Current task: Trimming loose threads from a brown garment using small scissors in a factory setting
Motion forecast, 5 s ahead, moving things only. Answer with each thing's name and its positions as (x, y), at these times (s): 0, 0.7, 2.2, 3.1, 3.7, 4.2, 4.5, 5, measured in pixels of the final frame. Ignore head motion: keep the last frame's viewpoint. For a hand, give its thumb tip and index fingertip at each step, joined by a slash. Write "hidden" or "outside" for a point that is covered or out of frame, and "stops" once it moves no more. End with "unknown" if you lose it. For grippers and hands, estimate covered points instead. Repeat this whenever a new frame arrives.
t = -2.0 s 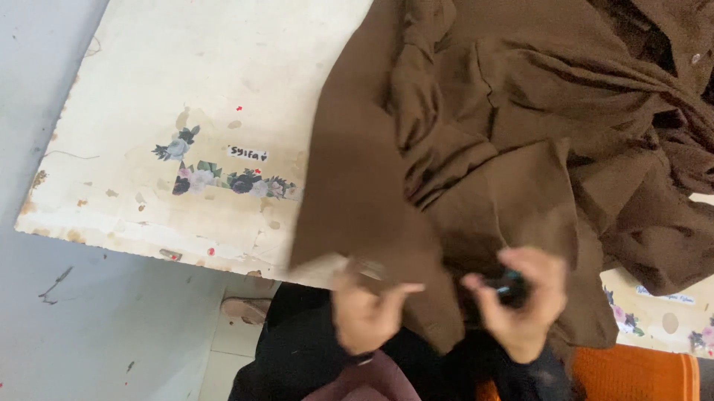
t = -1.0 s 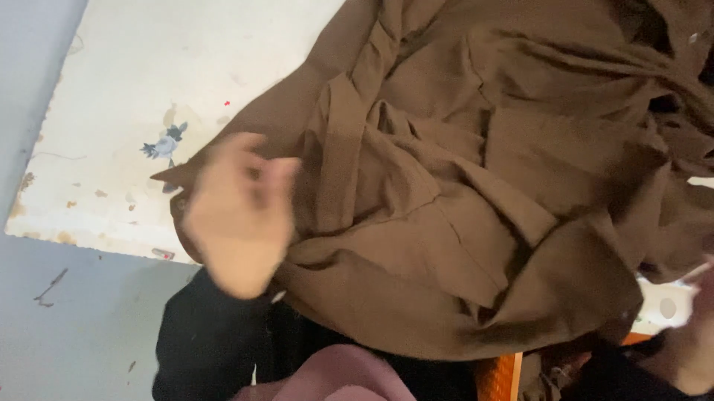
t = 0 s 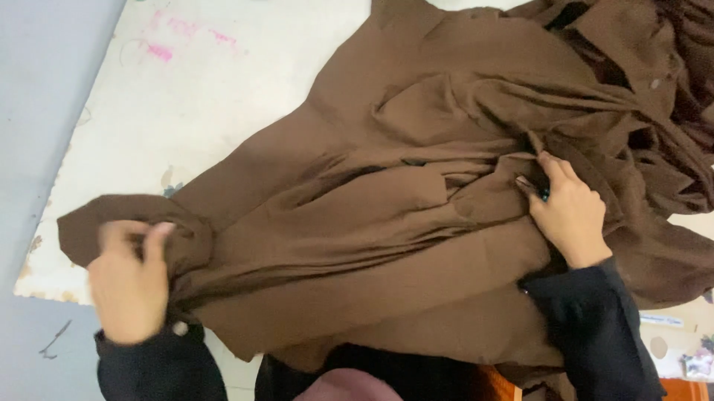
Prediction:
brown long-sleeved shirt: (407, 200) (409, 203) (382, 195) (416, 109) (395, 110) (425, 93) (432, 83) (433, 93)
small black thread scissors: (535, 189) (526, 263) (480, 191) (489, 81) (504, 96) (469, 135) (478, 130) (465, 144)
left hand: (161, 223)/(143, 232) (279, 146)/(294, 114) (341, 256)/(329, 174) (353, 94)/(338, 54) (347, 168)/(328, 116) (373, 147)/(352, 105) (351, 157)/(348, 123) (369, 274)/(373, 233)
right hand: (530, 192)/(542, 159) (523, 264)/(540, 244) (460, 184)/(470, 147) (477, 73)/(492, 54) (494, 100)/(490, 83) (463, 144)/(472, 129) (475, 143)/(478, 121) (455, 140)/(454, 123)

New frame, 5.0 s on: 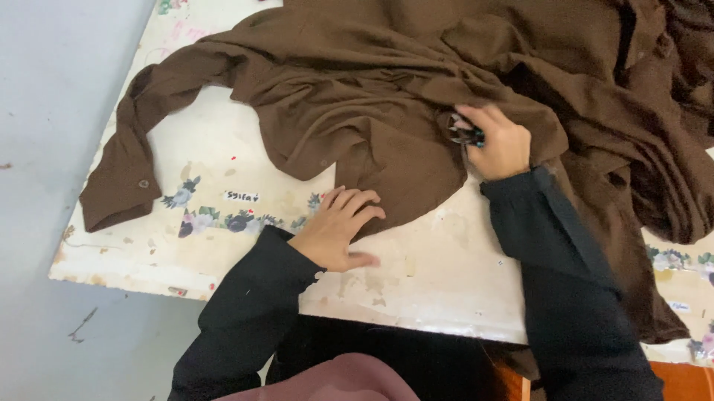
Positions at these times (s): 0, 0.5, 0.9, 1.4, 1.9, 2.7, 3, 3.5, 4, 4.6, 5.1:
brown long-sleeved shirt: (435, 84) (417, 111) (403, 108) (399, 102) (433, 97) (433, 99) (429, 92) (421, 93) (427, 100) (426, 109) (434, 117)
small black thread scissors: (467, 134) (461, 205) (497, 193) (481, 200) (517, 238) (570, 199) (502, 193) (517, 201) (493, 205) (567, 187) (520, 211)
left hand: (376, 258)/(379, 218) (357, 206)/(357, 199) (351, 210)/(351, 222) (324, 178)/(331, 188) (448, 207)/(433, 221) (431, 192)/(427, 201) (356, 137)/(368, 138) (326, 130)/(334, 141) (379, 233)/(388, 253) (334, 155)/(308, 171) (373, 146)/(348, 106)
right hand: (458, 131)/(457, 114) (438, 197)/(428, 186) (468, 184)/(462, 186) (442, 202)/(449, 193) (461, 201)/(468, 193) (549, 194)/(504, 208) (455, 198)/(458, 196) (478, 188)/(473, 193) (488, 174)/(471, 170) (526, 190)/(524, 199) (478, 213)/(478, 225)

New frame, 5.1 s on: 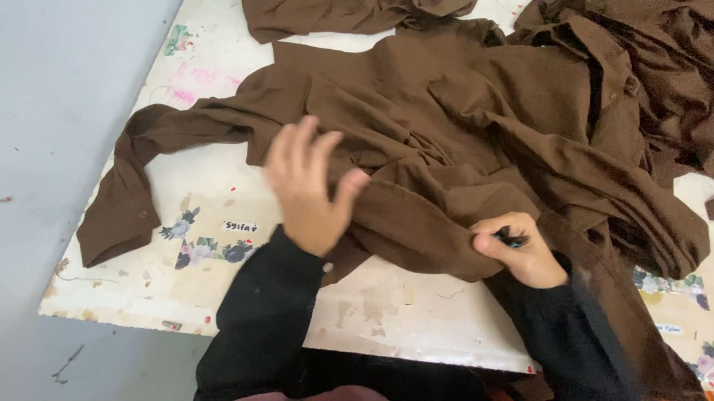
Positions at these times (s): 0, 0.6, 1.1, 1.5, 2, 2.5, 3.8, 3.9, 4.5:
brown long-sleeved shirt: (424, 150) (421, 145) (409, 143) (410, 142) (415, 144) (422, 143) (425, 136) stops
small black thread scissors: (510, 237) (499, 223) (475, 232) (538, 223) (540, 212) (479, 262) (451, 244) (455, 240) (457, 246)
left hand: (369, 180)/(344, 142) (339, 197)/(337, 201) (326, 192)/(309, 204) (322, 182)/(300, 203) (406, 244)/(400, 236) (413, 224)/(424, 222) (413, 232)/(421, 238) (414, 232)/(422, 238) (419, 236)/(425, 241)
right hand: (470, 240)/(472, 252) (464, 210)/(458, 202) (447, 226)/(447, 221) (518, 226)/(522, 249) (517, 207)/(512, 236) (438, 233)/(444, 224) (443, 247)/(452, 229) (439, 246)/(443, 231) (450, 242)/(436, 238)

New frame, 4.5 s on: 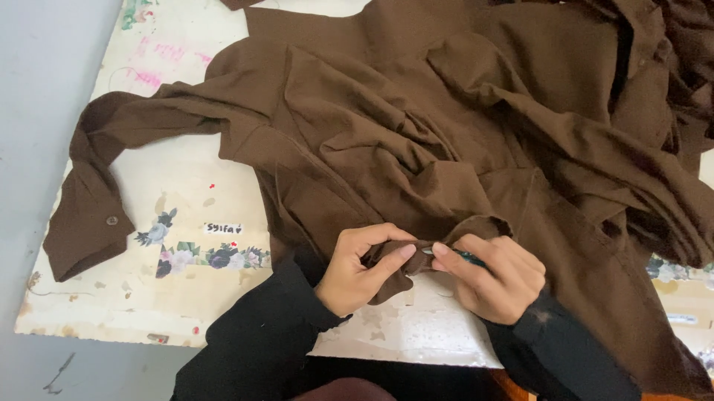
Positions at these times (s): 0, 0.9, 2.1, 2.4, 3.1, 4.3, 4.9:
small black thread scissors: (457, 255) (532, 228) (527, 233) (467, 261) (504, 235) (461, 283) (520, 261)
left hand: (414, 245)/(420, 249) (326, 201)/(331, 233) (369, 204)/(345, 228) (414, 246)/(404, 244) (337, 190)/(338, 202) (410, 241)/(416, 244) (407, 240)/(411, 253)
right hand: (449, 250)/(433, 247) (495, 218)/(497, 242) (490, 224)/(487, 229) (424, 255)/(418, 247) (460, 236)/(459, 229) (426, 249)/(429, 229) (476, 243)/(465, 270)

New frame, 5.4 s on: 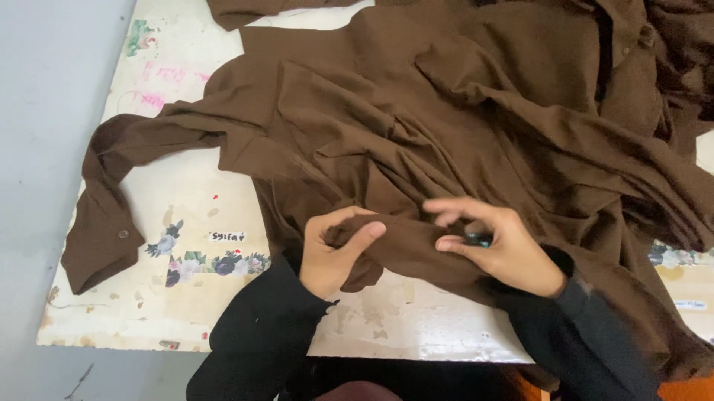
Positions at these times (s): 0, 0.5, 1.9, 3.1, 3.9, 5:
small black thread scissors: (475, 238) (524, 229) (445, 274) (451, 274) (481, 207) (477, 233)
left hand: (386, 226)/(384, 224) (320, 201)/(282, 235) (410, 248)/(415, 252) (406, 252)/(411, 248) (401, 249)/(403, 250) (401, 244)/(402, 245)
right hand: (436, 239)/(430, 201) (483, 232)/(481, 240) (418, 244)/(409, 241) (421, 245)/(414, 237) (463, 194)/(463, 193) (436, 238)/(425, 212)

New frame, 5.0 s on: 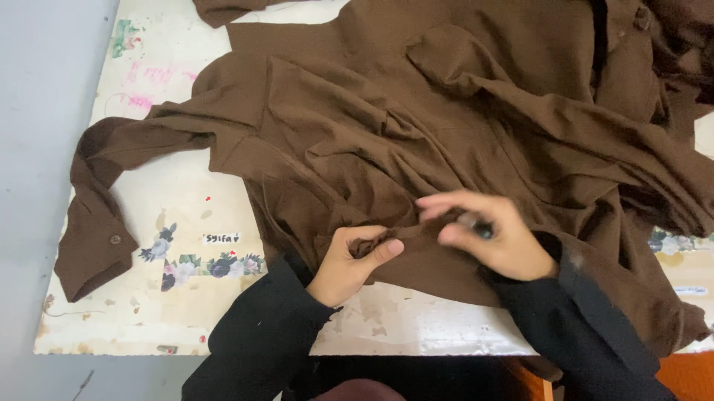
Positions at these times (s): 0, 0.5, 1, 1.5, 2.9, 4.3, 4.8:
brown long-sleeved shirt: (411, 139) (404, 146) (391, 154) (396, 149) (409, 143) stops
small black thread scissors: (477, 226) (465, 226) (553, 183) (507, 213) (468, 198) (513, 218) (502, 221)
left hand: (400, 240)/(402, 241) (260, 171)/(266, 180) (238, 180)/(254, 194) (309, 190)/(318, 205) (396, 243)/(391, 248) (389, 240)/(367, 249) (336, 203)/(335, 220)
right hand: (435, 233)/(423, 206) (434, 233)/(428, 227) (515, 177)/(511, 184) (464, 187)/(468, 182) (454, 189)/(450, 191) (515, 164)/(497, 167) (453, 220)/(450, 192)

